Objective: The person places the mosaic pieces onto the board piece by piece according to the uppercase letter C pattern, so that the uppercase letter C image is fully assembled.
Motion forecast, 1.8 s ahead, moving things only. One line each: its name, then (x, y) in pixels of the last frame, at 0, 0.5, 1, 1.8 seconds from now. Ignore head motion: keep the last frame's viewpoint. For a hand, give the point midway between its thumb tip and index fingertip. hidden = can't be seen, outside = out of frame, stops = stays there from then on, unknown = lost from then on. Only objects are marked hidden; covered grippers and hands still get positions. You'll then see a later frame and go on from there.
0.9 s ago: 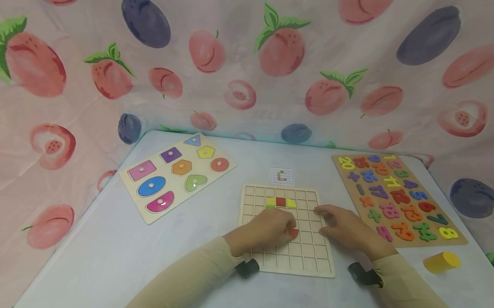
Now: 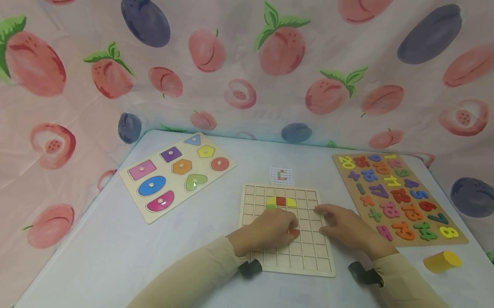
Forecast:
left hand: (296, 231) (297, 232) (296, 232) (280, 218)

